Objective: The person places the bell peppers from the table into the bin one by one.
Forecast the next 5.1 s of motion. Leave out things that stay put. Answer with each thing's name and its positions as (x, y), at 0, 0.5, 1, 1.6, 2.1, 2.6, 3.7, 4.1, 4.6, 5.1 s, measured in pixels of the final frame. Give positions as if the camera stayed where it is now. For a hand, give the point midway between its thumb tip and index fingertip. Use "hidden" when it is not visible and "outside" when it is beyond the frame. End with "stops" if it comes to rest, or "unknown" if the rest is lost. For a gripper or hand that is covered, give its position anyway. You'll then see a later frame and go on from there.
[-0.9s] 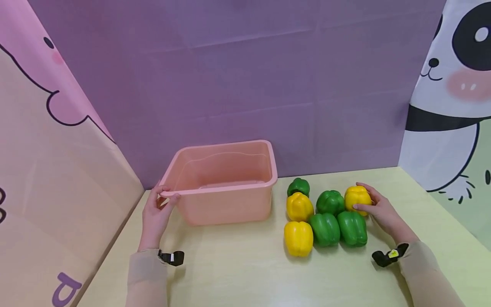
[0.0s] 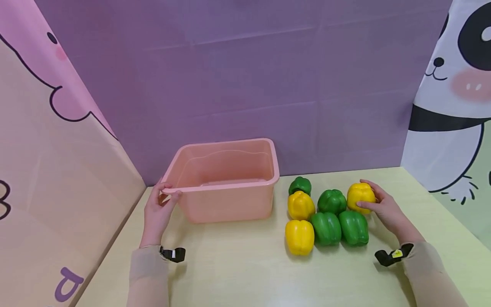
yellow bell pepper: (361, 197) (361, 196) (361, 193) (359, 192) (357, 186) (361, 189) (358, 180) (357, 176) (355, 176) (353, 175)
right hand: (349, 189) (349, 187) (349, 184) (348, 183) (345, 179) (349, 182) (345, 174) (343, 170) (343, 169) (340, 168)

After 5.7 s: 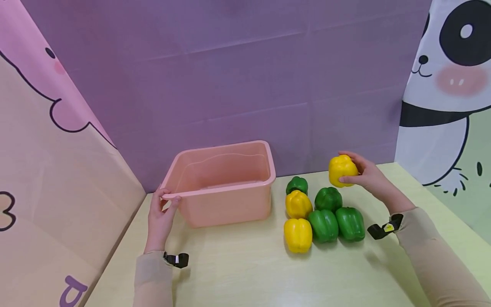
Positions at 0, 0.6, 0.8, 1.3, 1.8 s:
yellow bell pepper: (343, 171) (336, 166) (334, 164) (327, 162) (319, 158)
right hand: (330, 165) (324, 160) (321, 158) (315, 157) (306, 153)

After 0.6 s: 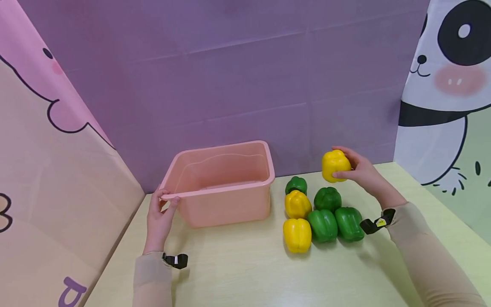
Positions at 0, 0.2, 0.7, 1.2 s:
yellow bell pepper: (335, 165) (333, 164) (326, 162) (318, 158)
right hand: (323, 160) (321, 158) (314, 157) (305, 153)

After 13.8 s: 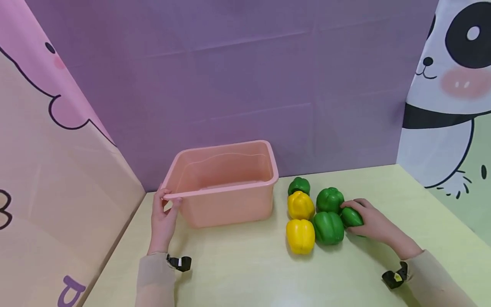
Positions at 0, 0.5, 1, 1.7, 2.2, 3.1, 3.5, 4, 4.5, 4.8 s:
green bell pepper: (354, 219) (355, 217) (362, 207) (361, 205) (364, 204) (359, 199) (357, 197) (353, 195) stops
right hand: (334, 217) (337, 217) (343, 206) (341, 204) (343, 203) (338, 199) (337, 196) (332, 194) stops

